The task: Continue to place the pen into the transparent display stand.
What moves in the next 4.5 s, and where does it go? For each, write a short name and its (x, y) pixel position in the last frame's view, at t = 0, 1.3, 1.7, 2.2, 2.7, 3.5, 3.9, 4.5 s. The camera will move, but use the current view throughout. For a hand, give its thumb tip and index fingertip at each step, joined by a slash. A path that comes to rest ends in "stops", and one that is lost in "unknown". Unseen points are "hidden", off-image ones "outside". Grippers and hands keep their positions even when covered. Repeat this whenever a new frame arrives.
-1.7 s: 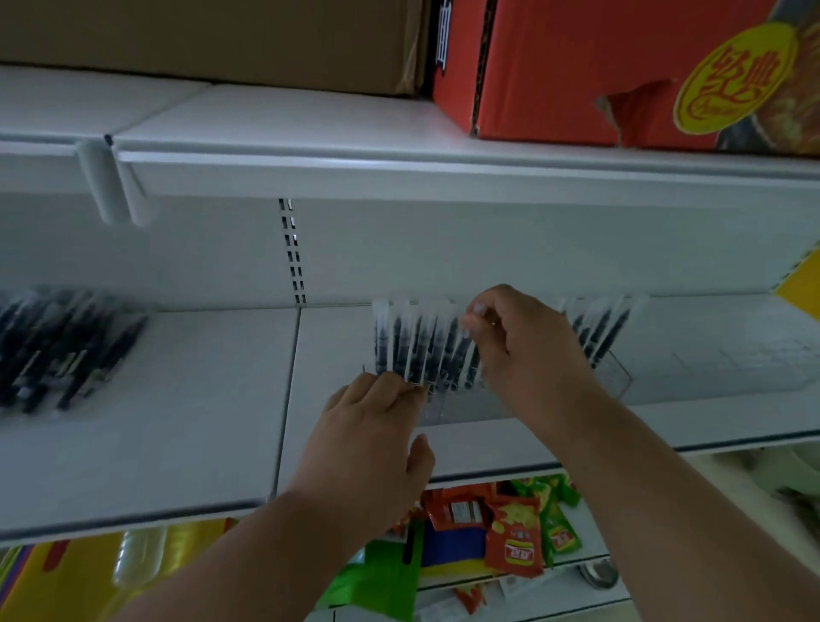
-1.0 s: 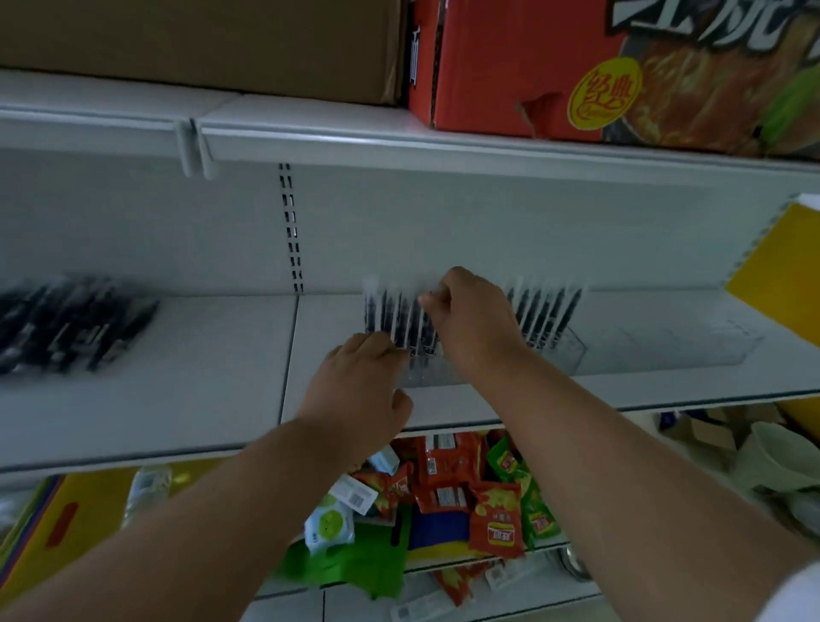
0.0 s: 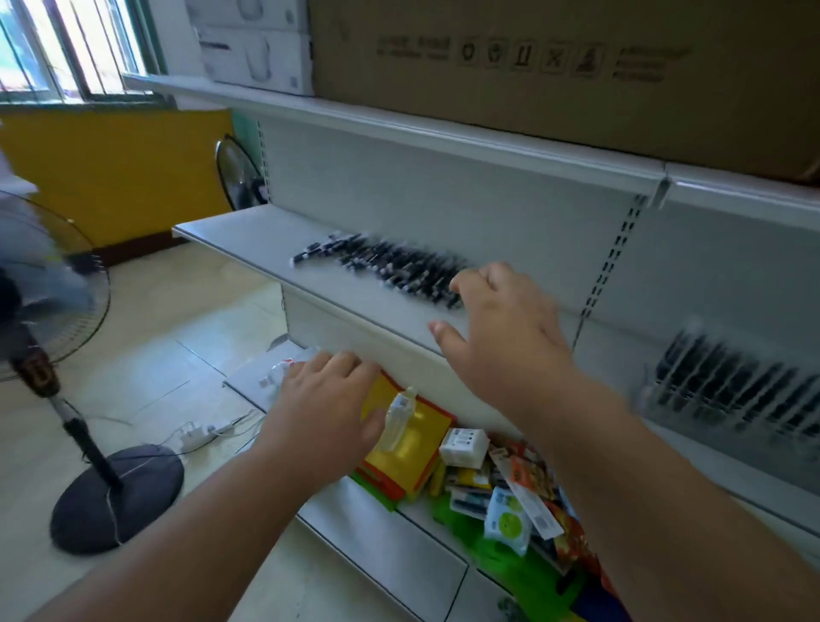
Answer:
black pen with clear cap: hidden hidden hidden hidden hidden (384, 237) (551, 309) outside
black pen with clear cap: hidden hidden (312, 236) (300, 203) (293, 203) (330, 219) (462, 297) (687, 370)
black pen with clear cap: hidden hidden (309, 232) (303, 203) (295, 203) (332, 220) (466, 304) (691, 372)
left hand: (382, 404)/(373, 385) (308, 240)/(293, 242) (303, 243)/(295, 250) (299, 222)/(288, 224) (296, 217)/(276, 222) (328, 233)/(313, 242) (452, 318)/(456, 330) (673, 384)/(664, 408)
right hand: (433, 313)/(453, 287) (314, 210)/(333, 206) (318, 208)/(338, 208) (347, 222)/(365, 222) (374, 253)/(390, 254) (380, 257)/(374, 256) (514, 334)/(518, 315) outside

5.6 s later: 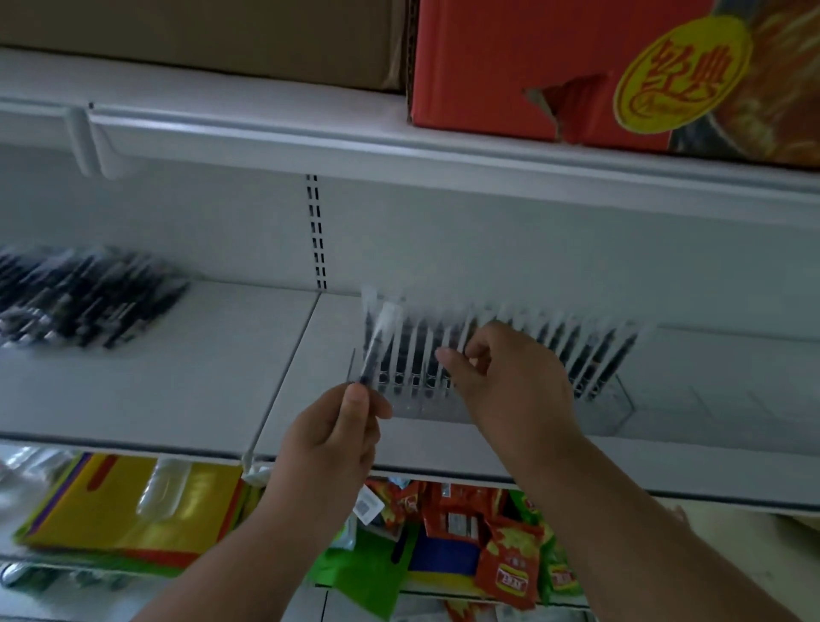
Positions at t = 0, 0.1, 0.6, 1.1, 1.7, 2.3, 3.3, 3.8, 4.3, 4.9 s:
black pen with clear cap: (378, 349) (389, 350) (437, 381) (475, 335) hidden hidden hidden hidden hidden hidden
black pen with clear cap: (374, 351) (385, 352) (412, 357) (382, 351) (423, 352) (515, 342) (496, 356) hidden hidden hidden
left hand: (359, 385)/(387, 418) (370, 374)/(408, 415) (394, 384)/(430, 436) (368, 383)/(390, 430) (405, 376)/(437, 426) (446, 416)/(435, 385) (439, 422)/(430, 391) (407, 445)/(393, 418) (68, 584)/(77, 546) outside
right hand: (440, 343)/(467, 363) (432, 346)/(440, 363) (455, 348)/(458, 369) (488, 302)/(495, 305) (457, 333)/(463, 350) (529, 309)/(523, 319) (492, 338)/(508, 362) (449, 386)/(460, 345) (85, 470)/(126, 392) outside

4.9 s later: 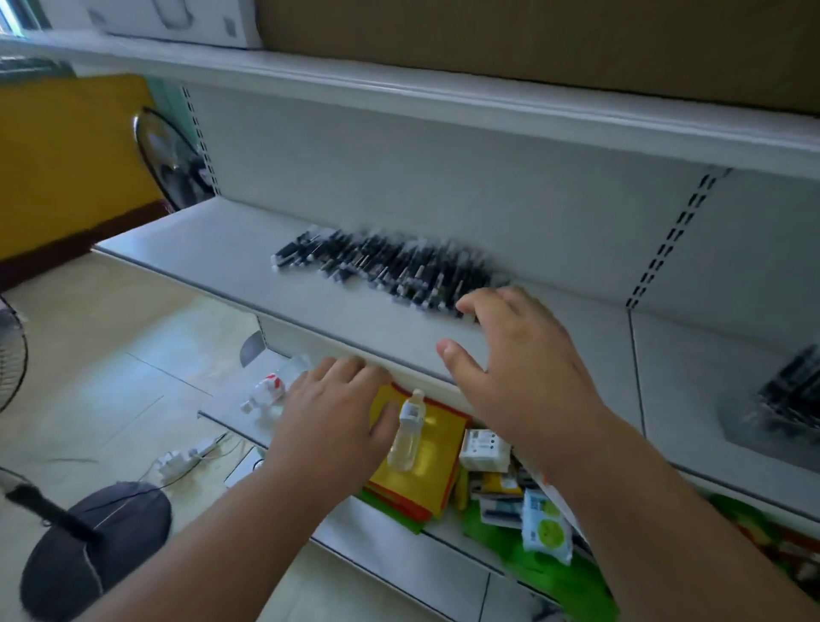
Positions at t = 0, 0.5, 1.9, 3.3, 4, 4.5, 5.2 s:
black pen with clear cap: hidden hidden hidden (546, 267) outside outside outside
black pen with clear cap: hidden hidden (348, 214) (456, 266) (695, 355) (752, 361) outside
black pen with clear cap: hidden hidden (358, 203) (438, 247) (665, 331) (719, 348) (785, 386)
left hand: (396, 399)/(386, 387) (354, 308)/(353, 301) (341, 235)/(326, 248) (421, 288)/(430, 297) (653, 377)/(678, 389) (718, 395)/(750, 399) (796, 459)/outside
right hand: (441, 336)/(453, 304) (377, 257)/(394, 236) (410, 253)/(427, 247) (514, 287)/(503, 296) outside outside outside

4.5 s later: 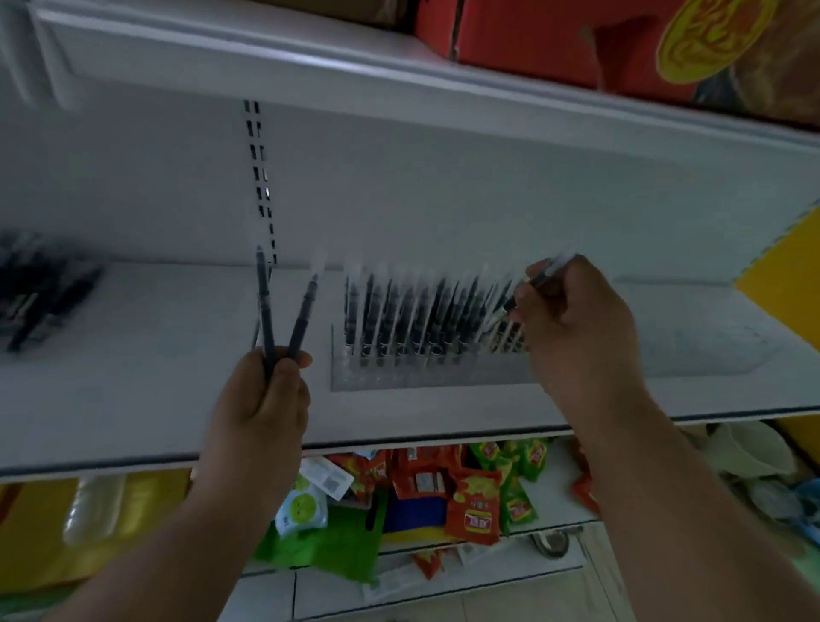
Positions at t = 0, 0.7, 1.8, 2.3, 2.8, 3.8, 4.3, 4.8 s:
black pen with clear cap: (524, 292) (507, 316) hidden hidden hidden hidden hidden hidden
black pen with clear cap: (304, 315) (347, 349) (515, 307) hidden hidden hidden hidden hidden
black pen with clear cap: (265, 312) (302, 344) (378, 370) (443, 354) (578, 279) hidden hidden hidden
left hand: (281, 365)/(306, 359) (334, 415)/(361, 403) (391, 442)/(420, 448) (464, 427)/(469, 427) (473, 378)/(463, 356) (467, 402)/(432, 365) (210, 603)/(180, 571) outside
right hand: (523, 282)/(526, 284) (478, 319)/(502, 334) (515, 289)/(521, 306) (485, 340)/(480, 352) (579, 272)/(576, 282) (530, 348)/(526, 323) (253, 446)/(245, 371) outside

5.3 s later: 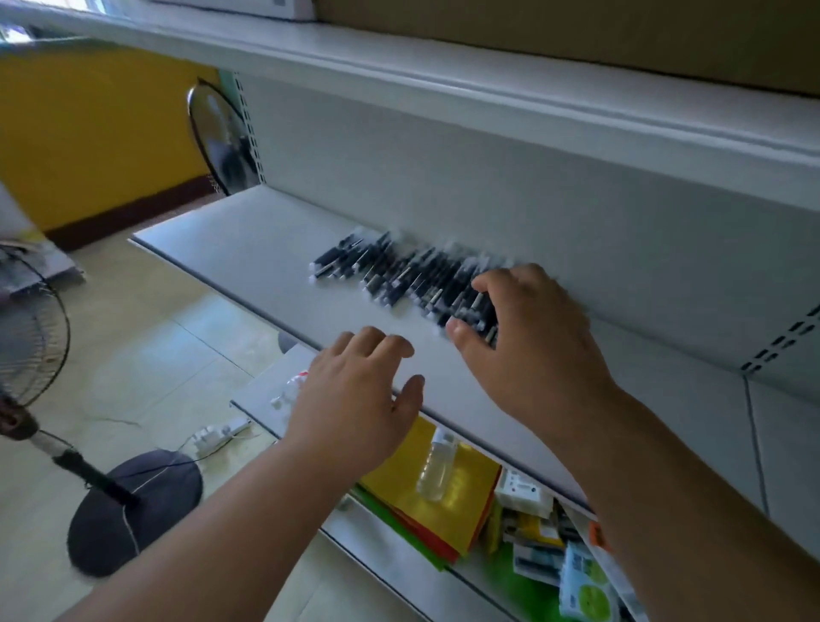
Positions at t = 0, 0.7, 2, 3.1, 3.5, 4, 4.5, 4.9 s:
black pen with clear cap: hidden hidden hidden (508, 276) (629, 353) outside outside outside
black pen with clear cap: hidden hidden (419, 232) (421, 264) (483, 299) outside outside outside
black pen with clear cap: hidden hidden (417, 228) (414, 257) (477, 291) outside outside outside
left hand: (419, 378)/(408, 354) (414, 282)/(418, 270) (402, 249)/(390, 265) (398, 283)/(394, 295) (460, 319)/(464, 332) outside outside outside
right hand: (452, 317)/(477, 287) (434, 277)/(473, 262) (447, 273)/(477, 258) (488, 294)/(498, 302) (614, 332)/(584, 346) outside outside outside

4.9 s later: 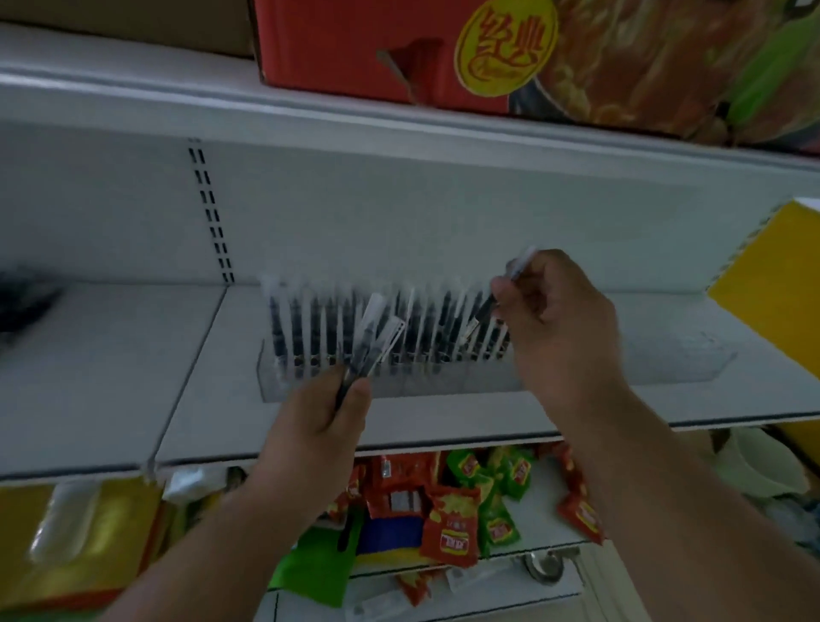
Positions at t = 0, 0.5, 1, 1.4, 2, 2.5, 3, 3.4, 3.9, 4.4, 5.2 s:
black pen with clear cap: (491, 301) (465, 329) hidden hidden hidden hidden hidden hidden hidden hidden hidden
black pen with clear cap: (374, 357) (402, 373) (510, 331) (508, 312) (492, 314) hidden hidden hidden hidden hidden hidden
black pen with clear cap: (360, 344) (388, 367) (445, 344) (422, 356) (421, 359) (463, 360) (541, 291) (506, 319) (499, 329) hidden hidden
left hand: (363, 378)/(354, 420) (405, 403)/(391, 437) (454, 380)/(460, 405) (425, 384)/(437, 420) (421, 390)/(436, 424) (460, 384)/(469, 416) (463, 362)/(464, 377) (456, 396)/(435, 365) (456, 400)/(439, 361) (398, 406)/(380, 381) outside
right hand: (500, 277)/(509, 284) (455, 325)/(470, 330) (531, 289)/(530, 306) (521, 276)/(517, 287) (490, 283)/(499, 301) (478, 331)/(483, 344) (556, 257)/(552, 272) (508, 298)/(510, 308) (493, 306)/(508, 319) (439, 331)/(453, 294) outside

